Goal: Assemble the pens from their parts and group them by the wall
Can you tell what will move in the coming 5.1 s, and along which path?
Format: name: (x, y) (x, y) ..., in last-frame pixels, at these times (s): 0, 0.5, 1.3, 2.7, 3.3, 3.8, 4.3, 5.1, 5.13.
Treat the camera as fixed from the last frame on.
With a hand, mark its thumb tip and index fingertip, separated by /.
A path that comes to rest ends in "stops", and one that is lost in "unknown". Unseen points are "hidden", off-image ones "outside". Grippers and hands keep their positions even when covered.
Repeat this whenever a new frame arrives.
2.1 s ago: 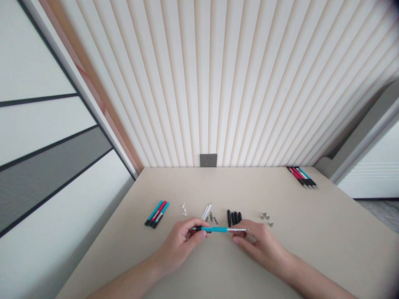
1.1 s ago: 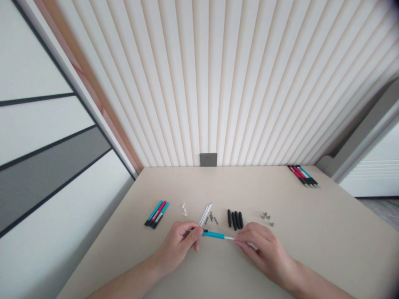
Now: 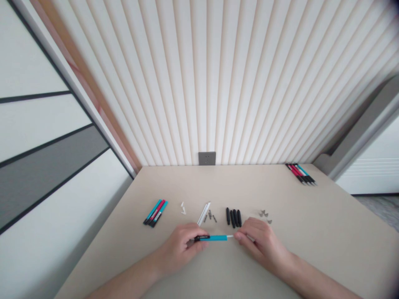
turquoise pen barrel with refill: (214, 238) (214, 237) (214, 241) (206, 220) (211, 233) (208, 224) stops
small metal spring: (214, 218) (214, 218) (214, 218) (237, 217) (230, 232) (232, 223) stops
silver cone pen tip: (261, 214) (261, 214) (261, 214) (261, 214) (261, 214) hidden hidden (236, 223) (236, 223)
left hand: (208, 243)/(210, 244) (206, 241)/(208, 242) (206, 247)/(206, 248) (199, 226)/(201, 226) (204, 236)/(206, 236) (200, 229)/(203, 228) stops
right hand: (237, 235)/(239, 244) (245, 224)/(235, 224) (225, 233)/(219, 225) (242, 220)/(237, 219) (237, 233)/(231, 227) (256, 208)/(258, 208) (261, 211)/(261, 215) (238, 225)/(235, 226) (238, 225)/(235, 226)

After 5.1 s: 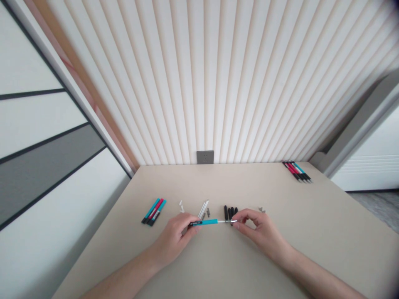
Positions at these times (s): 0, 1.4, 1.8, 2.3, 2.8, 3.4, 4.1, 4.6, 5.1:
turquoise pen barrel with refill: (206, 223) (203, 216) (203, 217) (203, 216) (203, 218) (206, 223) (210, 228) (210, 230) (210, 226)
small metal spring: (228, 222) (226, 211) (226, 211) (225, 211) (225, 215) hidden hidden hidden hidden
silver cone pen tip: (234, 221) (241, 209) hidden hidden hidden (241, 209) stops
black pen grip: (236, 212) (236, 212) (237, 216) (238, 214) (238, 211) (227, 223) (229, 228) (229, 230) (227, 227)
right hand: (235, 223)/(233, 224) (244, 213)/(238, 208) (242, 216)/(235, 209) (243, 212)/(240, 210) (244, 210)/(242, 208) (233, 226)/(232, 222) (234, 225)/(235, 241) (235, 227)/(232, 233) (234, 227)/(230, 228)

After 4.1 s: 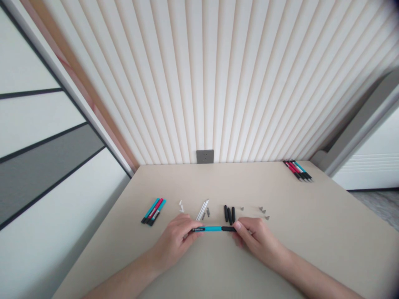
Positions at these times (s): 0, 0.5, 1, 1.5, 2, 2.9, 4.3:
turquoise pen barrel with refill: (209, 228) (210, 230) (210, 226) (211, 224) (211, 223) (211, 223) (210, 217)
black pen grip: (229, 228) (229, 230) (227, 227) (228, 226) (229, 223) (230, 223) (227, 216)
left hand: (201, 232)/(203, 230) (201, 232)/(203, 232) (200, 231)/(202, 227) (198, 227)/(200, 224) (196, 225)/(199, 222) (197, 227)/(199, 224) (195, 221)/(197, 220)
right hand: (234, 225)/(235, 241) (235, 227)/(232, 233) (234, 227)/(230, 228) (234, 229)/(229, 228) (236, 226)/(231, 223) (236, 227)/(232, 225) (238, 216)/(236, 216)

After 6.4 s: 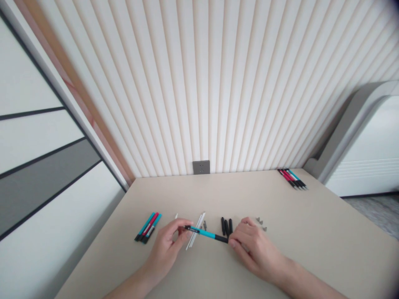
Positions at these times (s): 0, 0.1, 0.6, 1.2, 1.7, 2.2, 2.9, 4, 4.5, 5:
turquoise pen barrel with refill: (207, 234) (204, 234) (205, 219) (205, 221) (213, 229) (214, 233) (214, 232) (208, 220) (216, 224) (206, 213)
silver cone pen tip: hidden hidden hidden (207, 262) (214, 279) (215, 283) (217, 284) (220, 261) hidden hidden
black pen grip: (221, 238) (218, 244) (211, 245) (206, 249) (215, 267) (215, 270) (215, 271) (216, 252) (229, 236) (215, 237)
left hand: (190, 232)/(192, 227) (188, 227)/(189, 217) (205, 224)/(195, 198) (209, 226)/(208, 213) (219, 244)/(218, 230) (221, 245)/(219, 232) (220, 246)/(219, 232) (207, 233)/(210, 217) (212, 239)/(222, 231) (207, 229)/(210, 218)
right hand: (233, 242)/(232, 251) (230, 251)/(228, 258) (216, 256)/(220, 265) (213, 237)/(216, 205) (210, 252)/(214, 209) (211, 252)/(214, 215) (211, 252)/(215, 212) (212, 243)/(211, 214) (222, 243)/(214, 235) (221, 237)/(214, 224)

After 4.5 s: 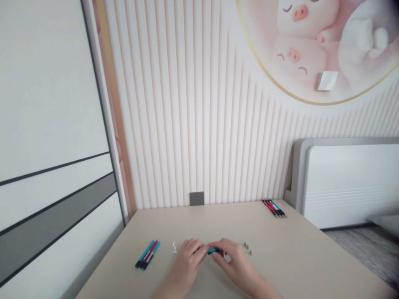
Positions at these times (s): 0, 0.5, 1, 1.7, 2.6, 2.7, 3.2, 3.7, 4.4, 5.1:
turquoise pen barrel with refill: (211, 251) (202, 239) (213, 224) (266, 209) stops
black pen grip: (219, 251) (208, 251) (222, 234) hidden hidden hidden hidden hidden hidden hidden
left hand: (206, 254)/(214, 248) (202, 239)/(205, 235) (203, 241)/(205, 237) (213, 258)/(218, 264) (207, 252)/(211, 257) (207, 251)/(211, 257) (184, 236)/(187, 238) (194, 251)/(199, 250) (159, 242)/(157, 238) (157, 241)/(159, 241)
right hand: (214, 255)/(208, 250) (213, 252)/(208, 241) (226, 236)/(219, 232) (270, 217)/(270, 219) (278, 218)/(278, 221) (277, 218)/(278, 221) (277, 219)/(278, 222) (239, 226)/(236, 224) (220, 246)/(215, 246) (221, 249)/(216, 248)

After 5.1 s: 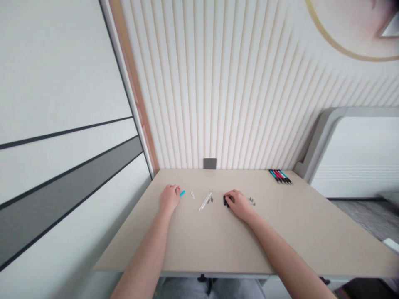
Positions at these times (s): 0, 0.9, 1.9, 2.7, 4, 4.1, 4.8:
red pen barrel: hidden hidden (182, 187) (204, 202) (227, 191) stops
left hand: (177, 189)/(179, 190) (180, 190)/(180, 190) (181, 183)/(184, 182) (208, 206)/(209, 203) (196, 192)/(198, 191) (194, 194)/(196, 195) (194, 198)/(197, 201)
right hand: (228, 198)/(224, 197) (228, 199)/(224, 197) (224, 203)/(223, 194) (224, 203)/(221, 198) (227, 195)/(222, 187) (229, 195)/(223, 189) (227, 196)/(221, 191)

